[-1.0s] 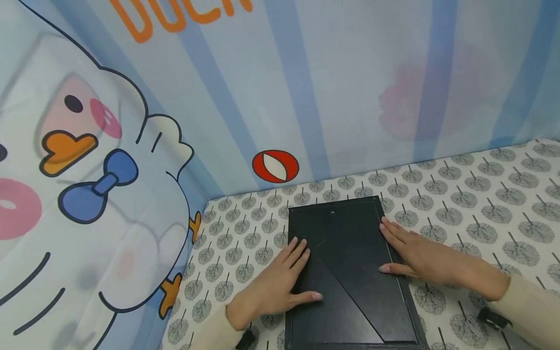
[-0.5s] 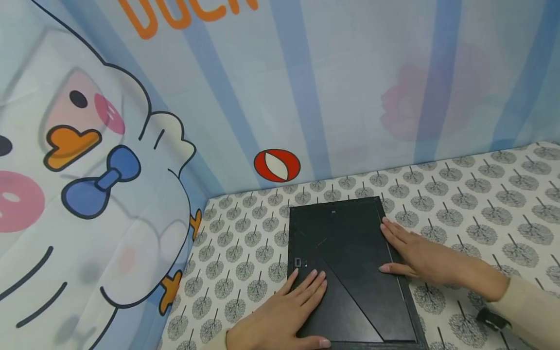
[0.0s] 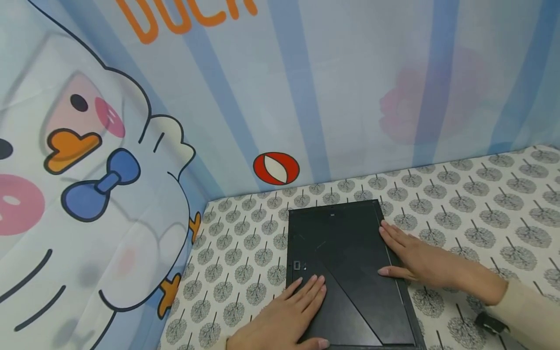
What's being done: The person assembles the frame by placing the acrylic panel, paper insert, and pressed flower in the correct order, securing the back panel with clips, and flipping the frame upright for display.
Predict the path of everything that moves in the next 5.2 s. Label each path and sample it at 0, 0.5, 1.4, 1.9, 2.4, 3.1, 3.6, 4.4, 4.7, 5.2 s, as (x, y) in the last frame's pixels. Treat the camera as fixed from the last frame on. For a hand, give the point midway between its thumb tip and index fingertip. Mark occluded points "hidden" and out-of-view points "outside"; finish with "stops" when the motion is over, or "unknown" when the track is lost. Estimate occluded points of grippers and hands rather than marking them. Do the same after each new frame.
left hand: (323, 299) (324, 299) (326, 300) (326, 298) (329, 298) (327, 296) (312, 279) (304, 272) (304, 273) unknown

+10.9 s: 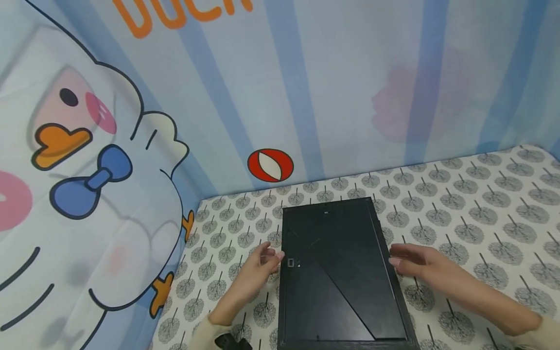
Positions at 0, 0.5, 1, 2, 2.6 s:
black picture frame with kickstand: (337, 268) (336, 267) (336, 260) (327, 212) (322, 199)
left hand: (277, 241) (289, 242) (287, 240) (278, 198) (272, 196)
right hand: (381, 247) (376, 236) (377, 227) (355, 221) (345, 215)

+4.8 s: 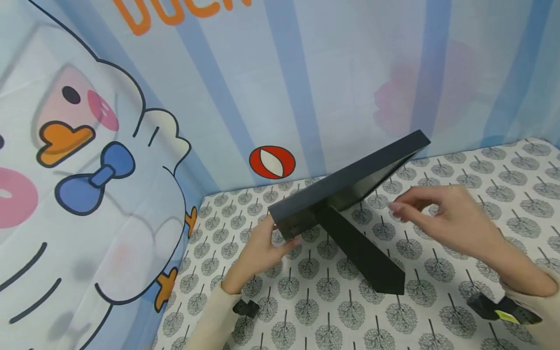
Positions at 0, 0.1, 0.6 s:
left hand: (295, 222) (294, 227) (289, 235)
right hand: (382, 206) (398, 183) (395, 150)

